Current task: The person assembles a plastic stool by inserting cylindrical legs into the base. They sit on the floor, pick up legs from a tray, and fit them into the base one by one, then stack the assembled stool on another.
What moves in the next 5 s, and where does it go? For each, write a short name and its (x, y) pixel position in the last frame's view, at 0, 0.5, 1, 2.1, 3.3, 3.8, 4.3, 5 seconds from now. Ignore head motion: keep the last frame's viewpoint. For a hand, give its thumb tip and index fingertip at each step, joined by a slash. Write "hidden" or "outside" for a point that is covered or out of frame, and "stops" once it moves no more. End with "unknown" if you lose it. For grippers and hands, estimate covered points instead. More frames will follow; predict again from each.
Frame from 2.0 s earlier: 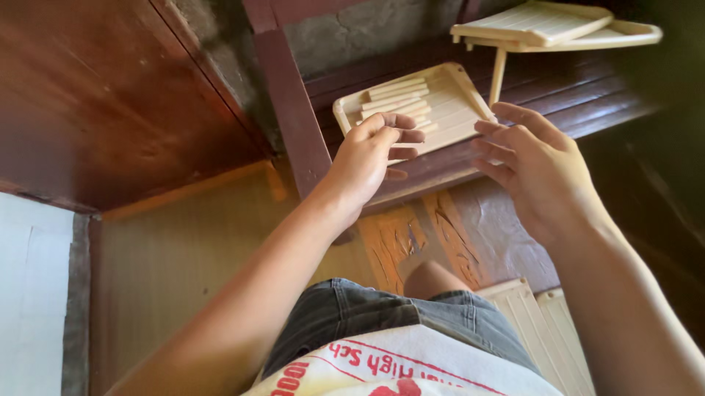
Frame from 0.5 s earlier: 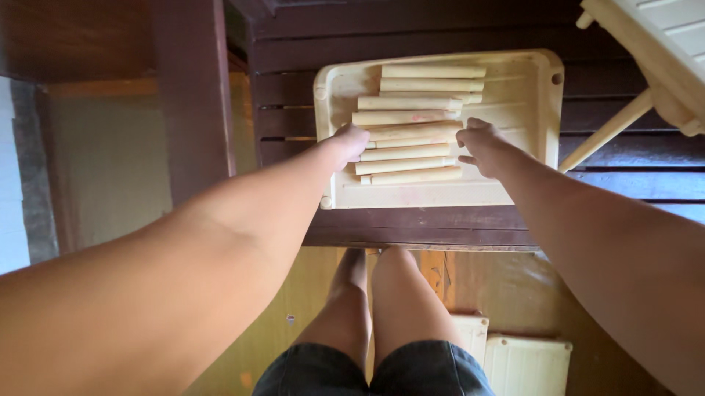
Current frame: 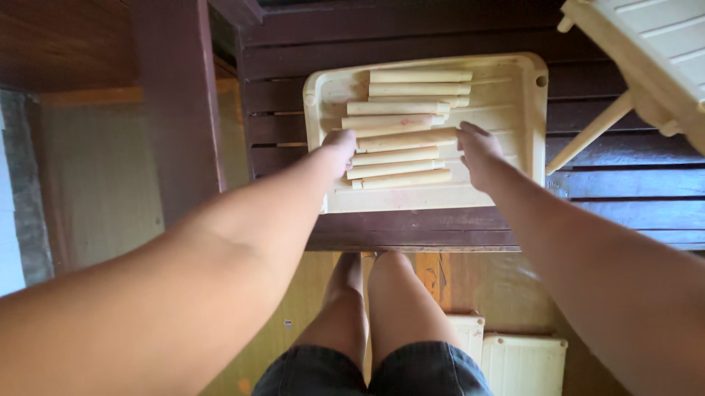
cream plastic tube leg: (405, 140) (503, 128) hidden hidden outside outside outside outside
left hand: (352, 134)/(354, 140) (356, 119)/(357, 112) unknown
right hand: (458, 138)/(456, 124) (684, 159)/(685, 111) unknown

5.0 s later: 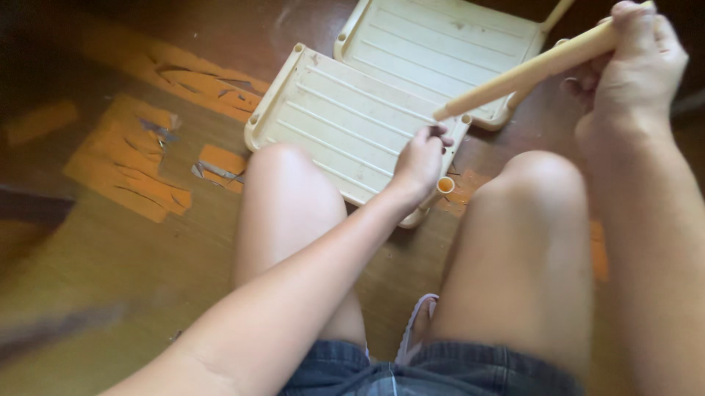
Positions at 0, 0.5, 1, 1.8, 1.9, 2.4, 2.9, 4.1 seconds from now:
cream plastic tube leg: (529, 73) (496, 83) (469, 108) (423, 114) (422, 113) (418, 136) (404, 170) (408, 183)
cream ribbed plastic stool base: (355, 130) (359, 129) (328, 120) (311, 128) (308, 128) (308, 136) (317, 132) (322, 144)
left hand: (437, 137)/(446, 129) (473, 164)/(458, 163) (362, 146)/(367, 165) (333, 152)/(341, 176) (332, 153)/(341, 177) (326, 155)/(332, 180) (303, 153)/(308, 174) (303, 220)/(300, 210)
right hand: (626, 9)/(615, 23) (537, 46)/(534, 56) (484, 86)/(490, 84) (423, 85)/(438, 82) (423, 84)/(437, 79) (416, 120)/(432, 117) (396, 156)/(416, 151) (411, 181)/(413, 167)

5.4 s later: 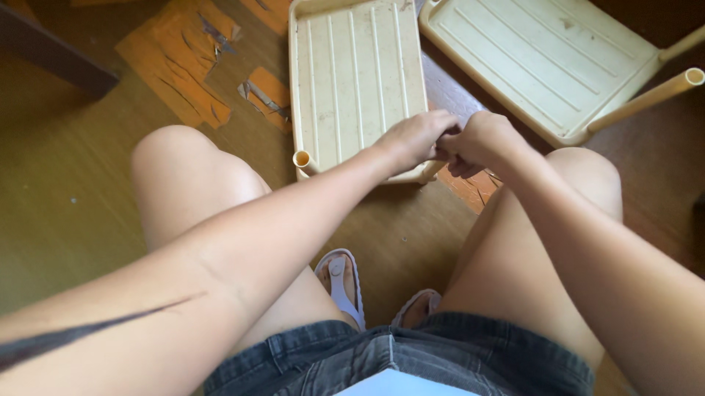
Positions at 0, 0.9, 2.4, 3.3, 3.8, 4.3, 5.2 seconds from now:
cream plastic tube leg: (443, 157) (440, 160) (429, 174) (432, 182) (469, 149) (499, 117) (500, 130)
cream ribbed plastic stool base: (359, 86) (359, 86) (359, 86) (369, 111) (371, 110) (385, 105) (387, 110)
left hand: (446, 151)/(456, 134) (348, 173)/(345, 163) (424, 184)/(434, 165) (339, 192)/(341, 179) (359, 175)/(360, 167) (415, 177)/(418, 171) (443, 178)/(429, 192)
right hand: (445, 146)/(458, 163) (442, 150)/(461, 142) (428, 164)/(444, 157) (429, 168)/(442, 148) (472, 130)/(483, 118) (507, 98)/(515, 94) (518, 79)/(519, 91)

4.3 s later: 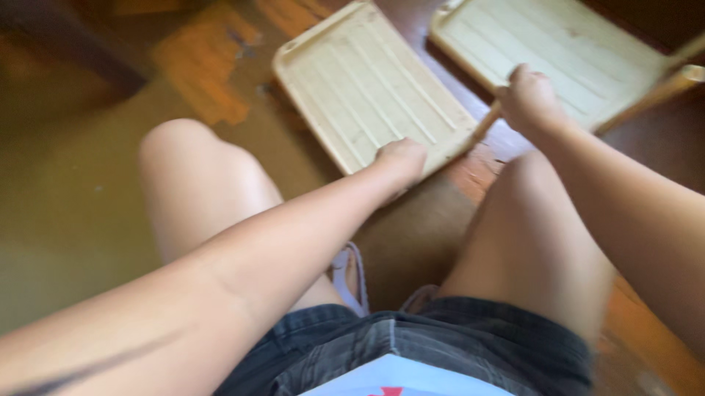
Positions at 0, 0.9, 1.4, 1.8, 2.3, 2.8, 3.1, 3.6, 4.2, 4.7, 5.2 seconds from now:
cream plastic tube leg: (490, 119) (491, 130) (478, 123) (527, 127) stops
cream ribbed plastic stool base: (374, 97) (370, 96) (411, 112) stops
left hand: (408, 173)/(411, 168) (433, 172)/(419, 187) (431, 155)/(422, 173) (441, 24)/(460, 29) unknown
right hand: (497, 100)/(505, 97) (507, 81)/(508, 93) (481, 83)/(485, 65) outside unknown

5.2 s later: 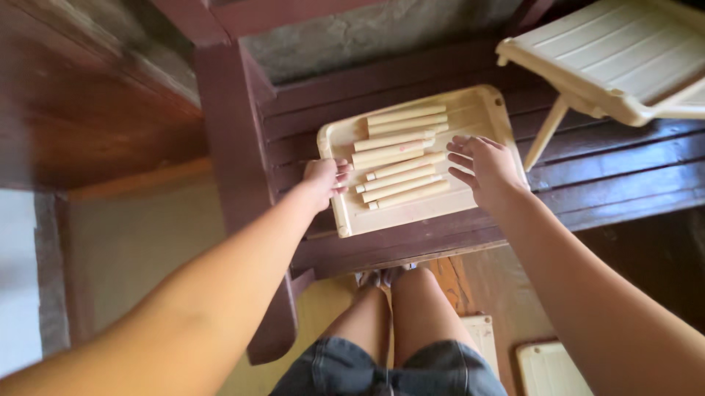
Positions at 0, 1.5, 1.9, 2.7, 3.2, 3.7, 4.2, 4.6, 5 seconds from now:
cream plastic tube leg with red mark: (392, 151) (428, 143) (587, 121) outside outside outside outside outside outside
left hand: (336, 164)/(346, 165) (354, 137)/(350, 129) (412, 77)/(406, 86) outside outside outside outside outside outside
right hand: (469, 145)/(456, 139) (518, 154)/(503, 133) outside unknown

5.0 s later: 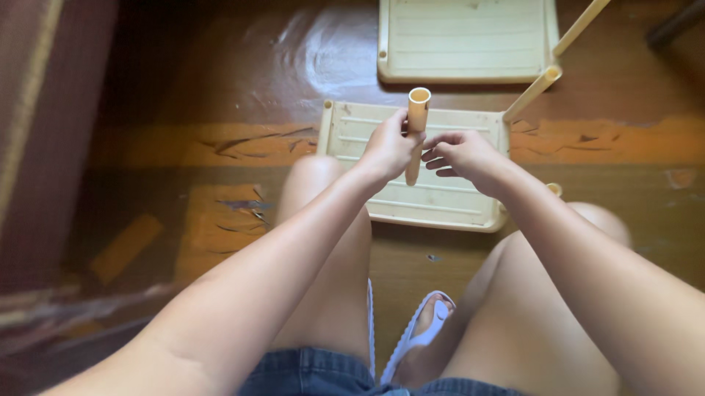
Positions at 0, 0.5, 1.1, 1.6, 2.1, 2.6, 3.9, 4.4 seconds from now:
cream plastic tube leg with red mark: (415, 136) (406, 159) (402, 162) (340, 158) (348, 175) (341, 181) (336, 188) (336, 192)
cream ribbed plastic stool base: (413, 167) (413, 167) (446, 144) (432, 160) stops
left hand: (422, 133)/(418, 120) (413, 156)/(409, 148) (407, 158)/(401, 145) (345, 158)/(336, 144) (346, 178)/(344, 154) (348, 189)/(348, 167) (340, 195)/(341, 182) (341, 195)/(339, 195)
right hand: (436, 149)/(426, 151) (426, 210)/(421, 215) (489, 173)/(474, 171) (433, 162)/(431, 160) (379, 159)/(372, 148) (336, 183)/(327, 169) (332, 186)/(343, 175) (340, 188)/(343, 181)

